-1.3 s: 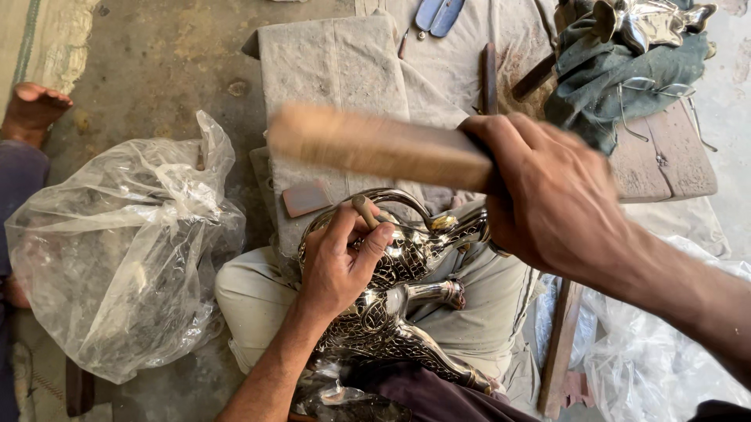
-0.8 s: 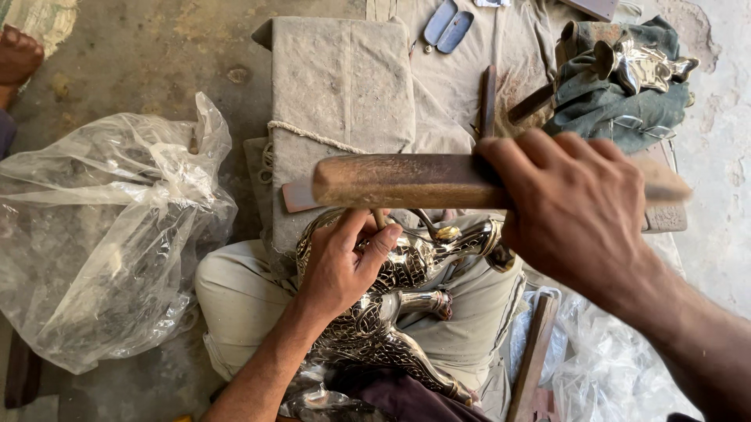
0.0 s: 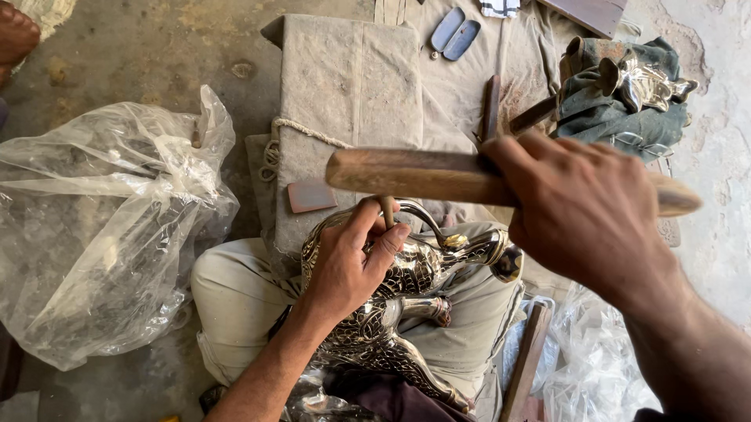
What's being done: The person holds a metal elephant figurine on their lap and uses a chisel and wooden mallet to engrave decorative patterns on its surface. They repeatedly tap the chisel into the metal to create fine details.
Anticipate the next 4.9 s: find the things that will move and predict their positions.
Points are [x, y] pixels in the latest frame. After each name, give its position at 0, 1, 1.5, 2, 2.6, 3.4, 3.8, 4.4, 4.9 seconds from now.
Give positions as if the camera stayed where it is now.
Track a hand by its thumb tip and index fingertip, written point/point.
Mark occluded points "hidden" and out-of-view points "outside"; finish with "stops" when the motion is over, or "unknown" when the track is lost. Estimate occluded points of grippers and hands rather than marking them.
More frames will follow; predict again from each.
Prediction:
wooden mallet: [505, 182] [556, 193] [549, 201] [552, 182] [557, 184] [553, 237] [561, 253] [522, 218] [625, 201]
small engraving chisel: [387, 213] [411, 244] [412, 243] [411, 246] [412, 248] hidden hidden [419, 240] [297, 208]
engraved metal elephant figurine: [378, 302] [383, 298] [387, 299] [394, 302] [395, 304] [393, 306] [392, 306] [397, 307] [382, 299]
left hand: [402, 227]/[398, 216] [426, 259]/[417, 243] [427, 259]/[418, 244] [426, 259]/[419, 245] [426, 262]/[418, 247] [426, 265]/[418, 251] [426, 264]/[421, 252] [433, 256]/[426, 245] [322, 216]/[311, 204]
right hand: [519, 180]/[507, 163] [567, 215]/[578, 173] [550, 224]/[555, 198] [548, 221]/[549, 191] [537, 225]/[545, 199] [548, 221]/[544, 200] [562, 245]/[558, 215] [546, 241]/[559, 229] [563, 245]/[583, 245]

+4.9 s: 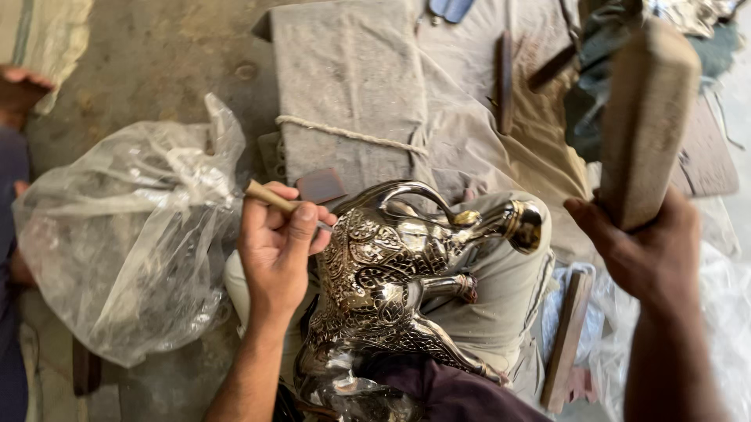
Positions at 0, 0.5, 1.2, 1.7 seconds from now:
wooden mallet: [640, 147] [567, 223] [615, 150] [552, 195]
small engraving chisel: [285, 205] [291, 226] [399, 170] [425, 184]
engraved metal elephant figurine: [381, 284] [381, 291] stops
left hand: [309, 210]/[299, 200] [311, 232]/[300, 218] [410, 186]/[402, 166] [418, 200]/[431, 179]
right hand: [574, 205]/[599, 201] [539, 240]/[537, 247] [568, 220]/[589, 193] [538, 263]/[559, 217]

